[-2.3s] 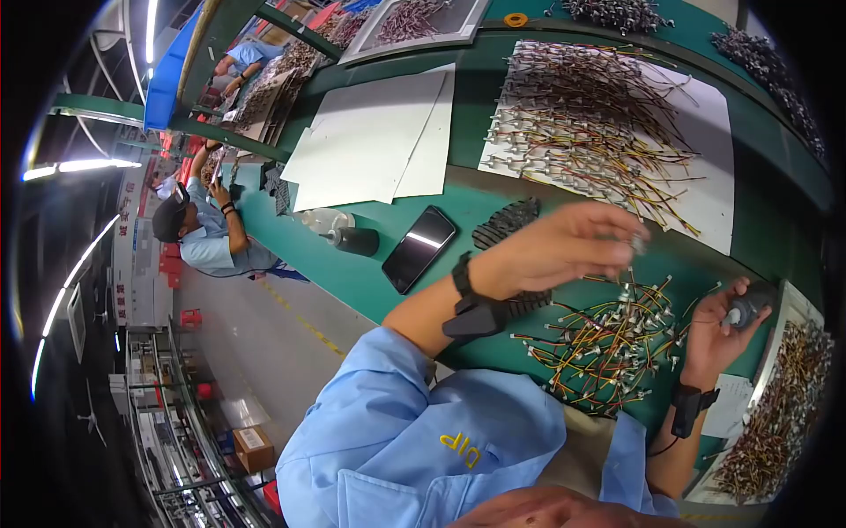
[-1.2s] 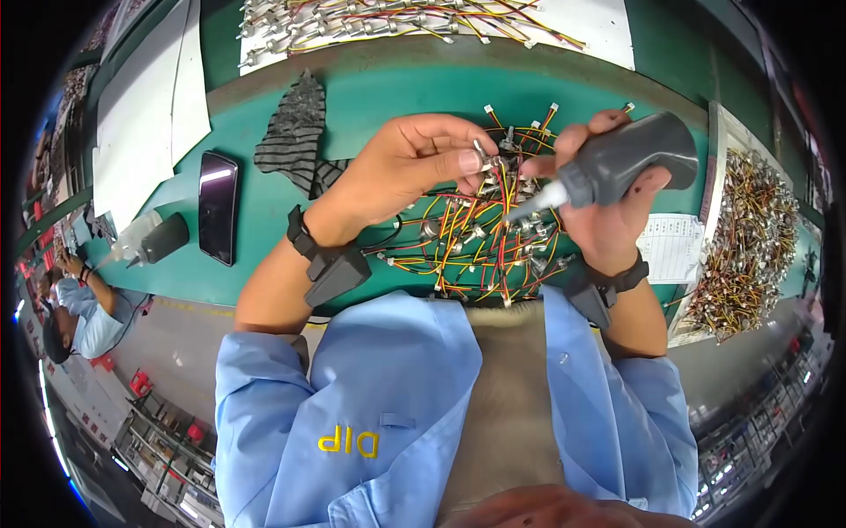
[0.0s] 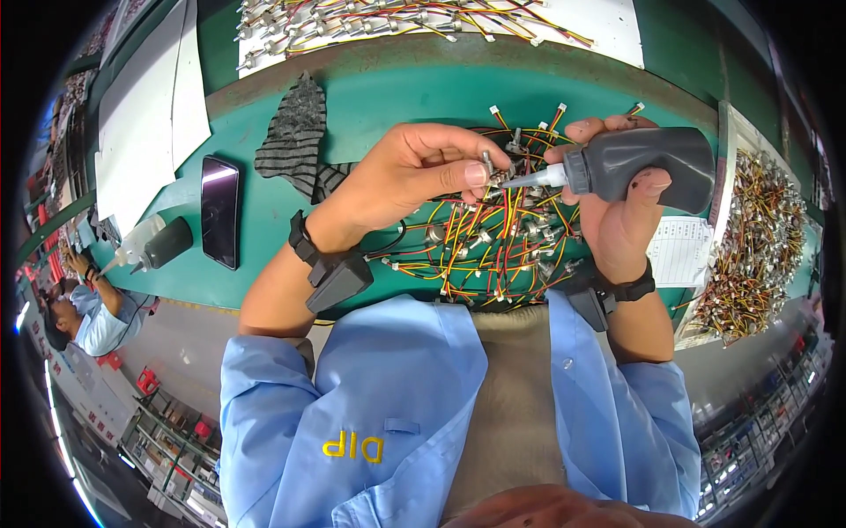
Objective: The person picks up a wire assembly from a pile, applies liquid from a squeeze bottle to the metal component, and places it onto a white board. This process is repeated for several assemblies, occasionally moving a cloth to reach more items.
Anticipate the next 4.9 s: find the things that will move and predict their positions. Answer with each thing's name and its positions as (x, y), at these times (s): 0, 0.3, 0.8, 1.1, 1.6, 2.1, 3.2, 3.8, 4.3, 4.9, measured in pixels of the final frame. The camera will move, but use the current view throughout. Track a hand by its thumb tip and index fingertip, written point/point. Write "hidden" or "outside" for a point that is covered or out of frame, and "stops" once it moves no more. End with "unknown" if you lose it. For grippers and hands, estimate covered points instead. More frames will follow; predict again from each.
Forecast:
dark squeeze bottle: (632, 166) (633, 171) (637, 172) (638, 175) (639, 176) (637, 170) (704, 134) stops
wire assembly with metal component: (494, 183) (496, 183) (495, 182) (495, 181) (494, 180) (490, 176) outside hidden hidden hidden
wire assembly with metal component: hidden hidden hidden hidden hidden hidden hidden hidden (576, 165) (523, 142)
right hand: (673, 185)/(607, 116) (669, 190)/(610, 115) (666, 196)/(615, 120) (668, 201)/(619, 120) (669, 206)/(622, 120) (664, 194)/(617, 118) (730, 139)/(700, 104) (727, 137)/(698, 103) (727, 141)/(696, 106) (730, 142)/(702, 109)

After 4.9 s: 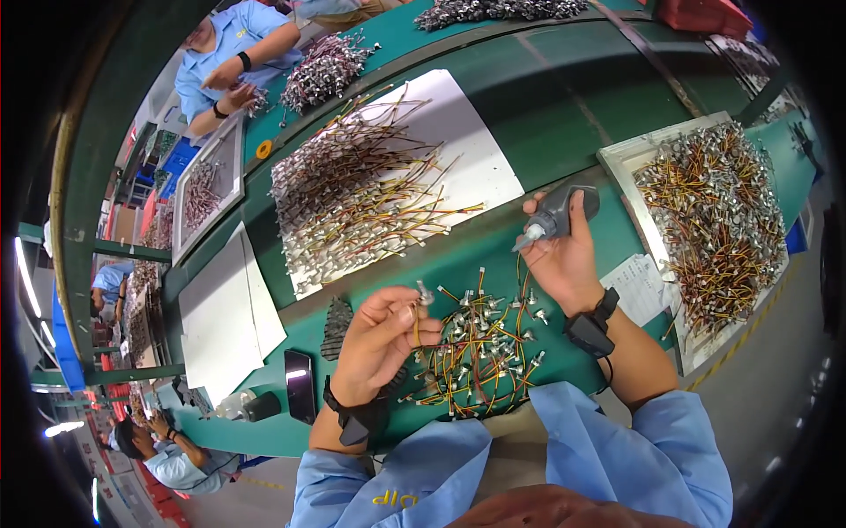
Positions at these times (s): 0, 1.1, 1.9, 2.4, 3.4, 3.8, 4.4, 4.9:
dark squeeze bottle: (558, 215) (516, 267) (481, 291) (448, 305) (500, 258) (519, 248) (534, 246) (537, 248)
gray striped cloth: (341, 330) (389, 344) (394, 340) (367, 350) (332, 340) stops
left hand: (409, 316)/(415, 293) (392, 312)/(390, 310) (411, 336)/(402, 294) (394, 321)/(361, 282) (316, 338)/(312, 307) (474, 344)/(483, 323) (479, 344)/(484, 327) (463, 327)/(467, 312)
right hand: (581, 193)/(543, 197) (536, 270)/(504, 232) (488, 311)/(471, 267) (481, 346)/(462, 283) (527, 237)/(498, 226) (568, 213)/(506, 218) (565, 209)/(512, 222) (552, 210)/(514, 227)

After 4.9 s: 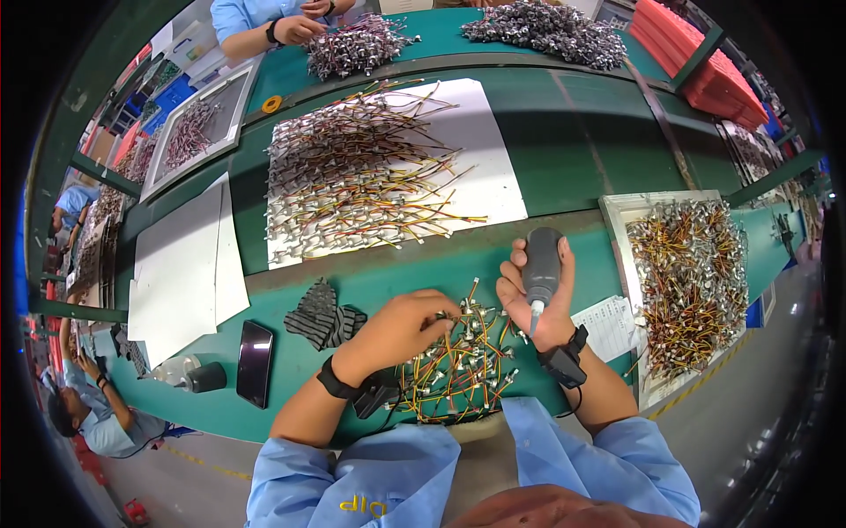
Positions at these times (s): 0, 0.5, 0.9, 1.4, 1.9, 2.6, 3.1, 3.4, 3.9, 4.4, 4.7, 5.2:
dark squeeze bottle: (541, 269) (536, 263) (536, 265) (538, 267) (530, 267) (488, 307) (512, 308) stops
wire assembly with metal component: (449, 317) (428, 302) (425, 301) (407, 340) (423, 322) (411, 314) (435, 331) stops
left hand: (451, 330)/(458, 316) (401, 311)/(408, 292) (418, 313)/(424, 301) (409, 345)/(416, 326) (413, 328)/(426, 312) (402, 315)/(419, 304) (424, 328)/(437, 319) stops
right hand: (563, 238)/(523, 245) (560, 241)/(520, 243) (554, 239)/(522, 243) (565, 237)/(522, 250) (579, 259)/(516, 241) (463, 349)/(490, 280) (529, 311)/(508, 269) (526, 312)/(506, 273) (526, 316)/(508, 274) (524, 317)/(509, 275) stops

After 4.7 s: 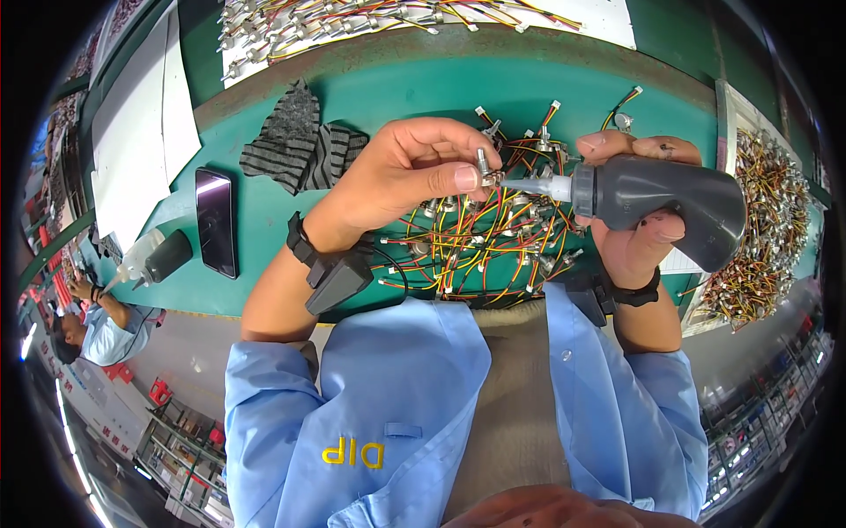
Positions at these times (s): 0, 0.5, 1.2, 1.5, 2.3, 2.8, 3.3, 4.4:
dark squeeze bottle: (648, 198) (647, 201) (647, 204) (647, 207) (648, 205) (692, 156) (711, 128) (698, 127)
wire assembly with metal component: (489, 181) (488, 180) (486, 179) (487, 179) (488, 180) (448, 153) outside hidden
right hand: (678, 235)/(642, 134) (672, 240)/(644, 141) (665, 252)/(647, 139) (669, 255)/(650, 141) (669, 248)/(649, 139) (732, 169)/(690, 116) (739, 132)/(710, 99) (722, 125)/(697, 103)

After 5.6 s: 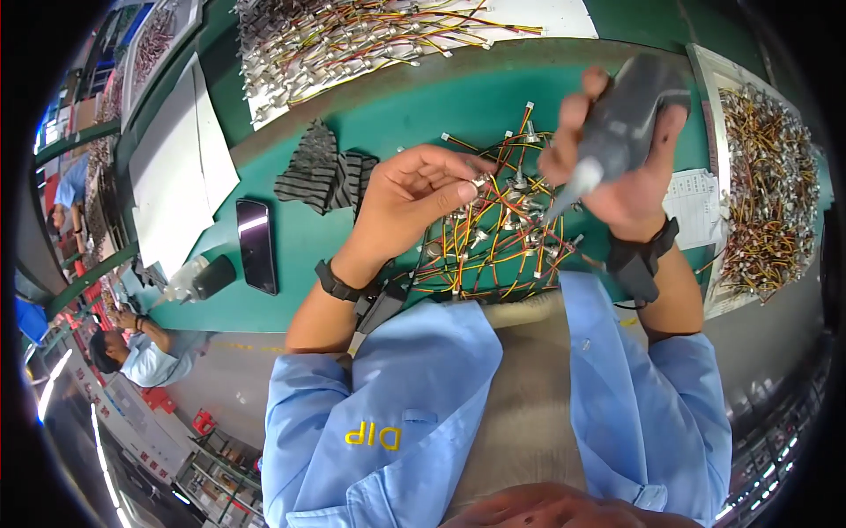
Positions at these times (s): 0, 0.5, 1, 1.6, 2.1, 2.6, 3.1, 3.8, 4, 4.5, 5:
dark squeeze bottle: (621, 128) (602, 140) (594, 144) (593, 149) (593, 146) (595, 152) (595, 155) (592, 156) (600, 152) (711, 102) (688, 90)
wire assembly with metal component: (484, 187) (480, 183) (481, 185) (482, 186) (480, 185) (480, 184) (478, 184) (475, 184) (473, 183) (395, 18) outside
left hand: (467, 188)/(469, 176) (460, 186)/(464, 153) (464, 190)/(470, 156) (465, 195)/(476, 159) (462, 190)/(472, 155) (463, 191)/(474, 156) (461, 188)/(472, 155) (460, 189)/(472, 157) (459, 187)/(468, 157) (380, 26)/(384, 17) outside
right hand: (685, 111)/(588, 86) (649, 142)/(567, 100) (636, 151)/(576, 96) (631, 156)/(576, 101) (626, 153)/(578, 98) (626, 163)/(577, 102) (624, 169)/(583, 99) (613, 172)/(585, 104) (627, 164)/(593, 107) (743, 109)/(703, 65) (716, 85)/(671, 54)

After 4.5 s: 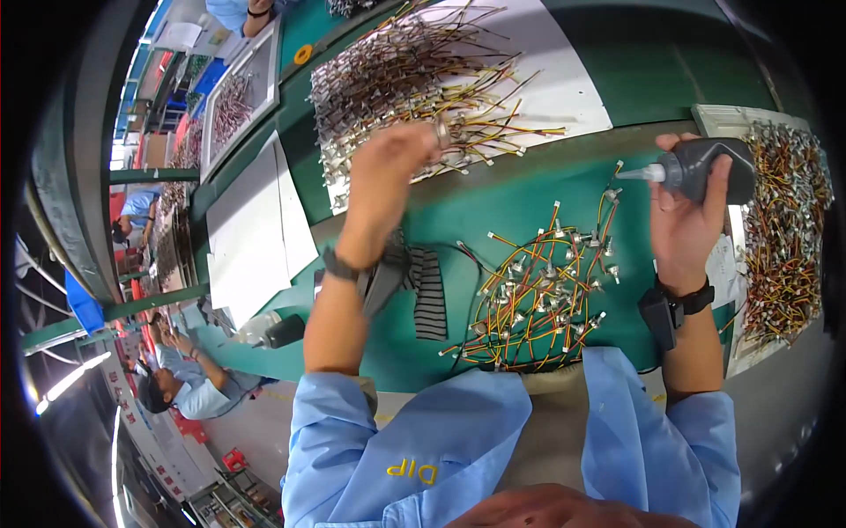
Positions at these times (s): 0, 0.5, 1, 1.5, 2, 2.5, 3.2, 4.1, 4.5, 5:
dark squeeze bottle: (698, 169) (677, 164) (673, 173) (666, 171) (678, 170) (605, 222) (599, 235) (600, 242) stops
wire assembly with metal component: (442, 133) (421, 45) hidden hidden hidden hidden hidden hidden hidden hidden
wire assembly with metal component: hidden hidden hidden (525, 259) (532, 244) (513, 271) stops
left hand: (430, 141)/(433, 132) (431, 58)/(429, 52) (440, 78)/(438, 66) (506, 261)/(525, 244) (532, 246)/(539, 232) (501, 275)/(502, 248) (506, 281)/(505, 253) stops
right hand: (728, 165)/(688, 135) (700, 151)/(660, 134) (696, 160)/(655, 143) (695, 153)/(645, 142) (703, 158)/(657, 142) (638, 212)/(581, 190) (624, 234)/(584, 194) (618, 247)/(589, 198) (613, 255)/(589, 201) (614, 254)/(590, 199)

